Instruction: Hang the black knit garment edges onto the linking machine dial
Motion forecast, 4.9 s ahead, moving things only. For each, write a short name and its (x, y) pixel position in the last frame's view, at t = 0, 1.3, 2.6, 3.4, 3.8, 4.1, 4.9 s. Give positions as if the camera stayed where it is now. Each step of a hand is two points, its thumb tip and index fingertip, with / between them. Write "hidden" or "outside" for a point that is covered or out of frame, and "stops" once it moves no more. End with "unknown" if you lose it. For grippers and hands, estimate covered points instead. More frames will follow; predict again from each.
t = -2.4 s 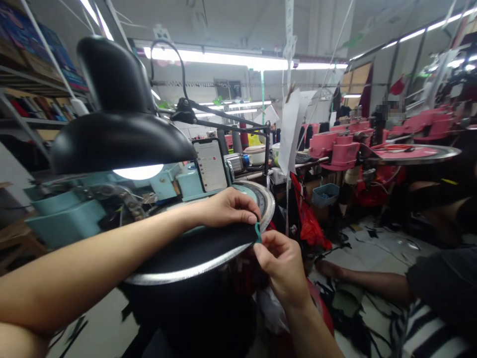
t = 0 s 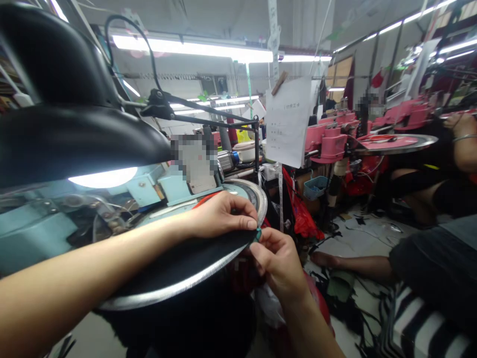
black knit garment: (186, 293) (190, 291) (191, 296) (197, 290) (196, 292) (198, 290) (198, 288)
right hand: (248, 243)/(251, 250) (249, 242)/(251, 252) (249, 244)/(250, 250) (254, 238)/(257, 242) (257, 235)/(260, 238) (258, 234)/(258, 236) (257, 233)/(255, 237)

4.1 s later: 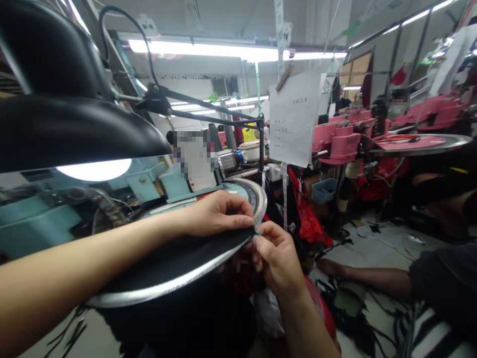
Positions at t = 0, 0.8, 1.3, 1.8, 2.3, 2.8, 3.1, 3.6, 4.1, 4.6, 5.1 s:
black knit garment: (183, 293) (180, 293) (180, 294) (178, 293) (179, 294) (180, 291) (181, 292) (181, 290) (188, 293) (192, 294) (188, 288)
right hand: (252, 237)/(254, 239) (251, 236)/(250, 240) (253, 234)/(250, 238) (254, 232)/(252, 238) (257, 228)/(256, 231) (258, 230)/(257, 231) (256, 229)/(256, 232) (258, 228)/(258, 230) (252, 233)/(258, 232) (255, 233)/(260, 233) (256, 231)/(257, 231)

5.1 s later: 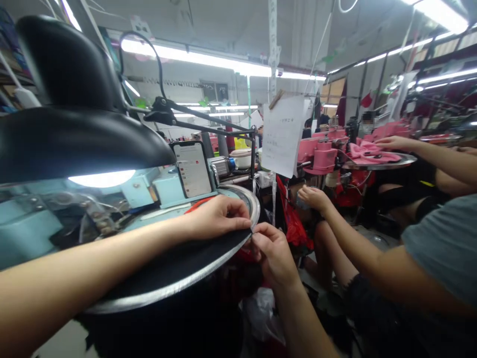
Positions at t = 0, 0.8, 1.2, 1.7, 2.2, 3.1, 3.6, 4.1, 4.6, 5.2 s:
black knit garment: (177, 298) (174, 299) (151, 316) (151, 316) (151, 316) (147, 324) (146, 321) (137, 333) (147, 319) (142, 322)
left hand: (255, 226)/(245, 227) (253, 224)/(244, 227) (152, 288)/(173, 266) unknown
right hand: (252, 235)/(253, 235) (253, 232)/(257, 237) (238, 274)/(238, 284) unknown

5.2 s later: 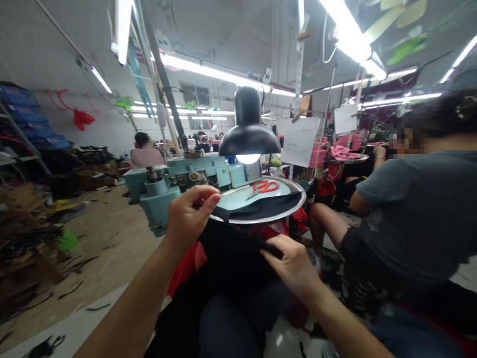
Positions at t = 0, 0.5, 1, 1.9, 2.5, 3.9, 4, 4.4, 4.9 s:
black knit garment: (233, 259) (234, 268) (241, 265) (250, 265) (275, 264) (261, 256) (260, 253) (255, 251) (251, 253)
left hand: (221, 198)/(219, 195) (215, 224)/(218, 220) (217, 224)/(219, 223) (241, 224)/(242, 218) (244, 227)/(250, 223) (287, 212)/(277, 212) (294, 209)/(284, 211) (295, 199)/(285, 201) (296, 195)/(286, 199)
right hand: (260, 249)/(263, 240) (243, 251)/(240, 259) (242, 225)/(247, 235) (277, 242)/(280, 244) (292, 201)/(291, 203) (301, 195)/(298, 197) (294, 212)/(291, 212) (275, 234)/(275, 226) (265, 224)/(263, 219)

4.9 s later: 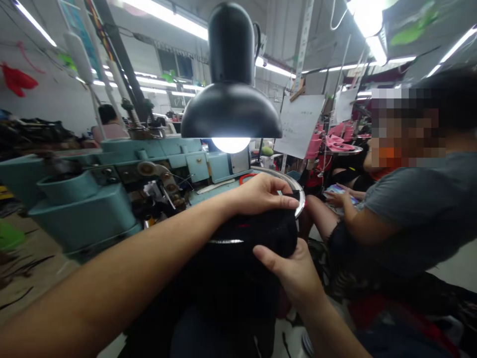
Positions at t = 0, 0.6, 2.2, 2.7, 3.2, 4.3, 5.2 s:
black knit garment: (235, 268) (242, 266) (276, 270) (274, 259) (263, 258) (269, 254) (287, 243)
left hand: (304, 207)/(286, 208) (304, 205)/(284, 207) (313, 198)/(301, 203) (314, 201)/(300, 203) (314, 201)/(300, 198) (304, 208)/(279, 200) (318, 190)/(309, 190)
right hand: (256, 247)/(254, 236) (263, 244)/(261, 245) unknown

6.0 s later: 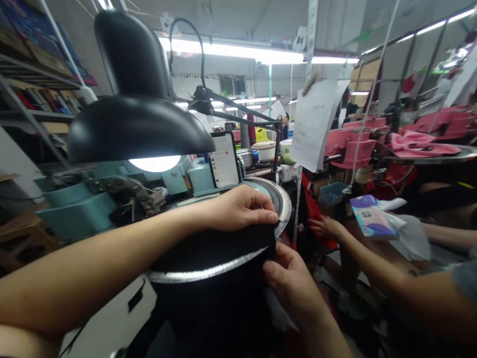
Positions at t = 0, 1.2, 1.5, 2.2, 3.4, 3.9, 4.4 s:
black knit garment: (216, 290) (241, 269) (234, 276) (234, 276) (241, 253) (238, 256) (251, 242)
left hand: (282, 220)/(270, 224) (278, 230)/(278, 226) (284, 225)/(277, 226) (283, 226)/(276, 226) (273, 223)/(265, 223) (282, 219)/(265, 221) (261, 221)/(247, 223)
right hand: (266, 264)/(264, 257) (277, 257)/(290, 259) (271, 256)/(268, 264) (268, 266)/(262, 268) (272, 249)/(273, 241) (266, 257)/(266, 253) (279, 251)/(279, 239)

